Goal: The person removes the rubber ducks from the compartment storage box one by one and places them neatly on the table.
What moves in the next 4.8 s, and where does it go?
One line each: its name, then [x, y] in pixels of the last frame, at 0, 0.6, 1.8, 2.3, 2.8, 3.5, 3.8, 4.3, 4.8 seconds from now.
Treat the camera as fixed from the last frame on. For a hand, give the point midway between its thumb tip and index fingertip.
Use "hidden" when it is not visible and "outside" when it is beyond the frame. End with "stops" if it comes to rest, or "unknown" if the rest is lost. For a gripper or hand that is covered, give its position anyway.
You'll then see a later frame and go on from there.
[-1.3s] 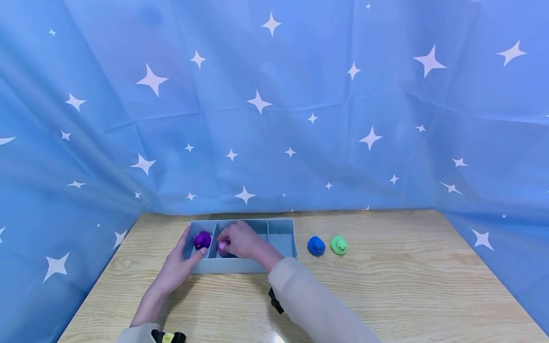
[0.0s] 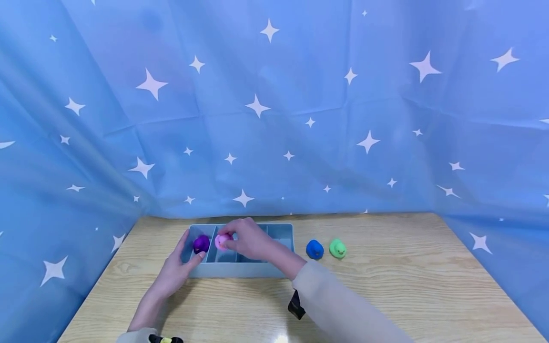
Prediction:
pink rubber duck: [222, 242] [249, 236] [284, 231] [302, 235] [314, 238] [331, 239] [341, 242] [352, 244] [358, 249]
right hand: [226, 241] [254, 236] [289, 231] [308, 234] [320, 237] [338, 241] [348, 244] [359, 245] [364, 250]

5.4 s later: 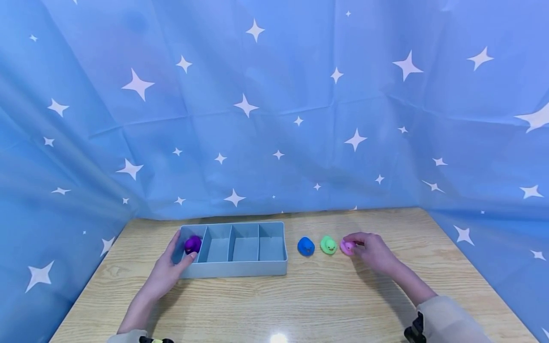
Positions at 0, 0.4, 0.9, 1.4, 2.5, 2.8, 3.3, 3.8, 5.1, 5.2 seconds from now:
right hand: [354, 246] [356, 245] [356, 246] [355, 243] [342, 238] [333, 238] [318, 241] [308, 240] [272, 220] [266, 221]

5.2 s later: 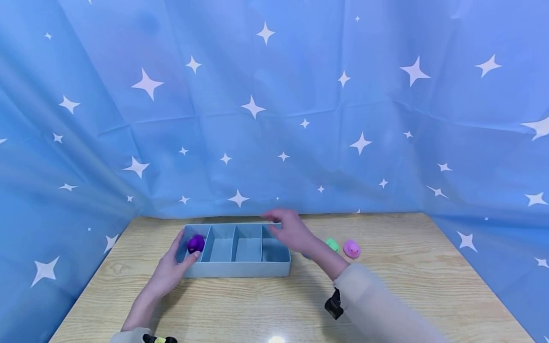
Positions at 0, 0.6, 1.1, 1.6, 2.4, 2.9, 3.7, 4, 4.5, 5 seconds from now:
right hand: [271, 222] [247, 222] [232, 225] [216, 229] [199, 239] [192, 243] stops

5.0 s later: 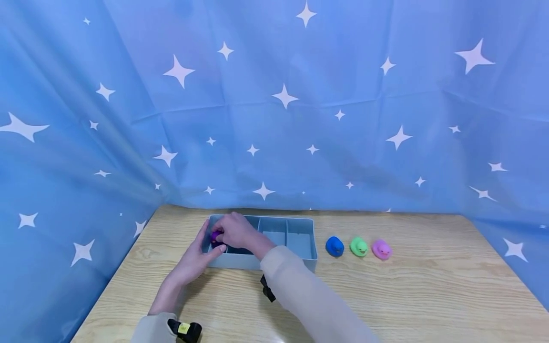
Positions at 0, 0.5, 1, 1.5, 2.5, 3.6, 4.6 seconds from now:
purple rubber duck: [217, 237] [225, 227] [247, 227] [268, 226] [307, 225] [324, 218] [331, 215]
right hand: [219, 236] [229, 224] [254, 224] [276, 224] [315, 224] [335, 217] [341, 213]

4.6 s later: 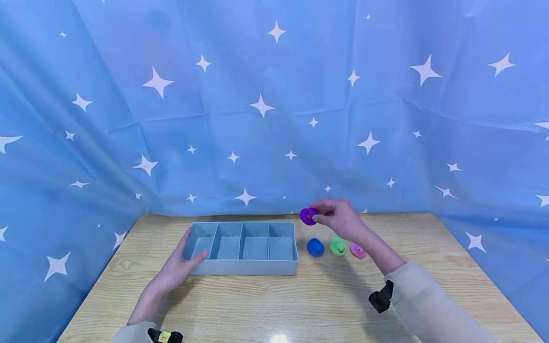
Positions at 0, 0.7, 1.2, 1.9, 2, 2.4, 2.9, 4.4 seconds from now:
purple rubber duck: [309, 216] [323, 214] [339, 219] [356, 226] [360, 227] [373, 233] [378, 241] [377, 244]
right hand: [319, 214] [334, 211] [350, 216] [368, 224] [371, 225] [383, 232] [388, 240] [386, 244]

